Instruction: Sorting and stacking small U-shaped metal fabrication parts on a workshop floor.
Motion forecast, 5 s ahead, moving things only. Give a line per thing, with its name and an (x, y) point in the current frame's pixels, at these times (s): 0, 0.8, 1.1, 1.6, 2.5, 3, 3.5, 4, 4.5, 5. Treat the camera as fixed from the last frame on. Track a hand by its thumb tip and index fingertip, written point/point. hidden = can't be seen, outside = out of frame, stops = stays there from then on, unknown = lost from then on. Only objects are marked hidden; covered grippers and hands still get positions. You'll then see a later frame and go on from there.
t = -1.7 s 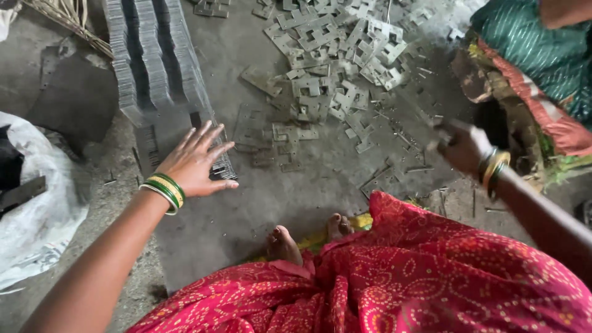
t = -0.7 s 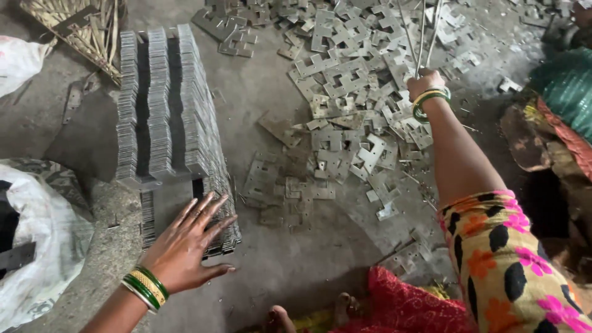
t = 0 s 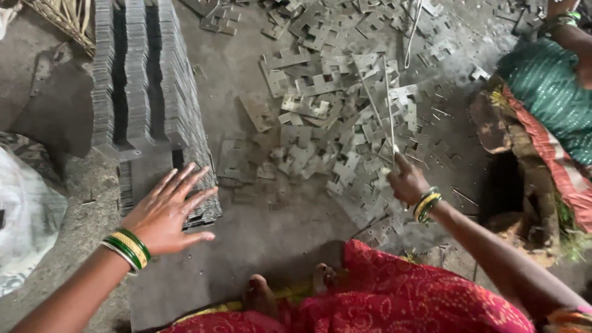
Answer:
long bent wire hook tool: (383, 111) (424, 179) (415, 159) stops
bunch of notched metal plates: hidden hidden hidden hidden hidden hidden (246, 126) (252, 129) (276, 152) (279, 150)
left hand: (213, 236)/(219, 184) (280, 227)/(274, 183) (283, 194)/(242, 151) (313, 199)/(270, 162) (258, 122)/(230, 115) (240, 125)/(218, 121) (254, 126)/(220, 122) (240, 113)/(236, 116) (272, 135)/(277, 137) (261, 131)/(274, 135)
right hand: (387, 172)/(394, 151) (417, 204)/(429, 180) (320, 157)/(327, 137) (313, 157)/(312, 140) (307, 151)/(301, 131) (308, 152)/(301, 131) (309, 154)/(302, 132) (331, 126)/(326, 116) (316, 128)/(300, 114) (320, 129)/(311, 113)

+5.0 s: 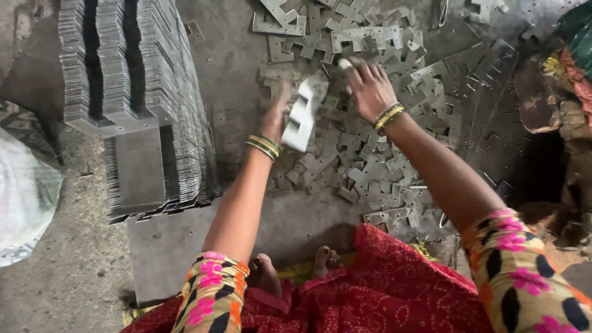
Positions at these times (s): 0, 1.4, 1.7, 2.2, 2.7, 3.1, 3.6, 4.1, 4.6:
bunch of notched metal plates: (303, 113) (278, 133) (287, 143) (298, 131) (295, 139) (293, 140) (300, 142) (298, 142) (288, 146)
left hand: (284, 89)/(298, 94) (273, 115)/(283, 116) (286, 125)/(290, 126) (297, 119)/(307, 125) (292, 126)/(300, 125) (290, 125)/(302, 125) (291, 123)/(304, 127) (277, 123)/(299, 121) (259, 123)/(289, 123)
right hand: (354, 89)/(344, 70) (339, 112)/(343, 94) (330, 114)/(328, 97) (352, 121)/(352, 110) (369, 128)/(364, 114) (372, 134)/(366, 110) (372, 113)/(374, 93) (377, 122)/(378, 101) (345, 136)/(340, 117)

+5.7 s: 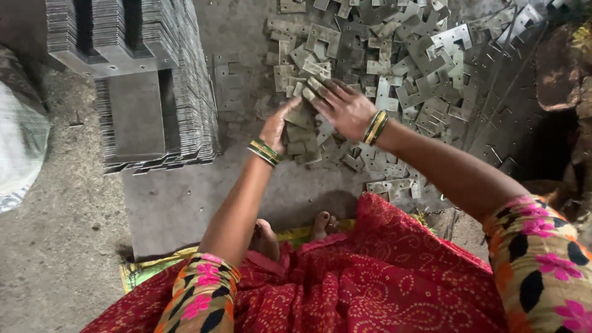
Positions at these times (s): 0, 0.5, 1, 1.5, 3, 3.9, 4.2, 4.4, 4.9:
bunch of notched metal plates: (300, 125) (297, 121) (272, 124) (273, 121) (288, 120) (289, 120) (306, 119) (311, 117) (321, 120)
left hand: (289, 99)/(304, 100) (291, 102)/(303, 103) (260, 101)/(273, 100) (249, 100)/(271, 100) (266, 88)/(289, 92) (257, 93)/(289, 94) (275, 97)/(281, 95) (282, 94)/(292, 92) (297, 95)/(302, 97)
right hand: (330, 108)/(314, 92) (333, 95)/(310, 68) (306, 89)/(280, 64) (324, 81)/(299, 65) (360, 104)/(343, 98) (327, 118)/(338, 104) (366, 97)/(387, 86) (370, 103)/(384, 97) (385, 103)/(393, 96)

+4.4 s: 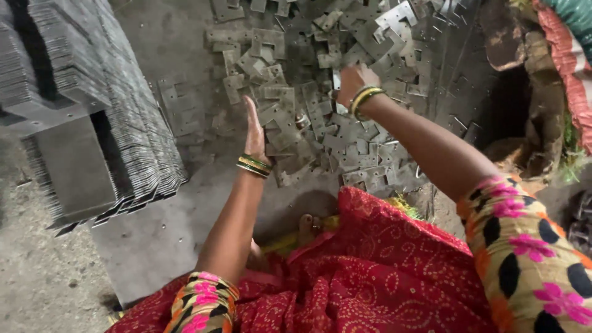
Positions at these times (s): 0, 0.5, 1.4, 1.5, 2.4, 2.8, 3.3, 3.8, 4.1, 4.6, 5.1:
bunch of notched metal plates: (280, 120) (291, 121) (282, 123) (281, 122) (300, 126) (303, 111) (312, 111) (309, 94) (307, 101) stops
shiny E-shaped metal plate: (396, 19) (396, 19) (396, 19) (396, 19) (396, 19) (396, 19) (396, 19) (396, 19) (398, 2) outside outside
left hand: (244, 105)/(256, 98) (261, 101)/(268, 100) (260, 104)/(264, 93) (261, 106)/(264, 95) (288, 110)/(298, 112) (281, 96)/(291, 93) (296, 108)/(307, 107) (304, 84)/(315, 84) (298, 92)/(308, 93) stops
right hand: (337, 94)/(350, 85) (349, 94)/(356, 84) (317, 195)/(306, 173) (315, 190)/(305, 167) (368, 42)/(370, 24) (374, 74)/(367, 50) (387, 72)/(382, 59) (408, 40)/(405, 26) (381, 14)/(407, 18) (414, 9)/(419, 10) outside

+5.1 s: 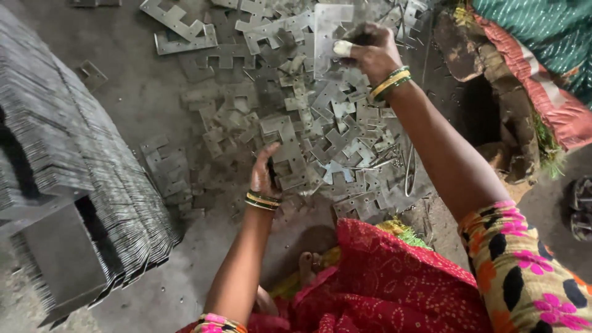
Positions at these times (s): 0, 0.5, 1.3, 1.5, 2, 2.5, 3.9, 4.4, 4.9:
bunch of notched metal plates: (284, 153) (271, 157) (276, 175) (275, 169) (306, 188) (161, 177) hidden hidden hidden
shiny E-shaped metal plate: (330, 40) (295, 104) (264, 150) (265, 147) (292, 180) hidden hidden hidden hidden
small bunch of notched metal plates: hidden hidden hidden hidden hidden hidden (319, 210) (319, 210) (307, 199)
left hand: (270, 148)/(278, 145) (259, 154)/(267, 146) (255, 153)/(269, 142) (247, 146)/(269, 135) (295, 158)/(313, 145) (148, 209)/(133, 174) (251, 208)/(239, 185) (300, 211)/(292, 196) (306, 204)/(300, 184)
right hand: (339, 51)/(343, 45) (312, 97)/(315, 81) (323, 158)/(303, 139) (317, 134)/(308, 124) (290, 131)/(262, 103) (160, 204)/(154, 159) (386, 94)/(386, 93) (365, 115)/(357, 109) (367, 124)/(361, 120)

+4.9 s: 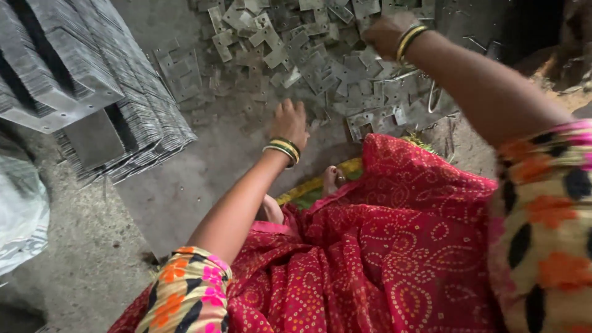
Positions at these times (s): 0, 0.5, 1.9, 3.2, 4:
small bunch of notched metal plates: (303, 118) (315, 107) (317, 106) (333, 119) (331, 126)
left hand: (307, 131)/(300, 108) (309, 96)/(313, 94) (312, 91)/(311, 86) (339, 136)/(332, 117) (337, 132)/(333, 118)
right hand: (380, 41)/(373, 38) (426, 101)/(420, 95) (382, 71)/(373, 53) (376, 136)/(365, 126) (384, 127)/(379, 121)

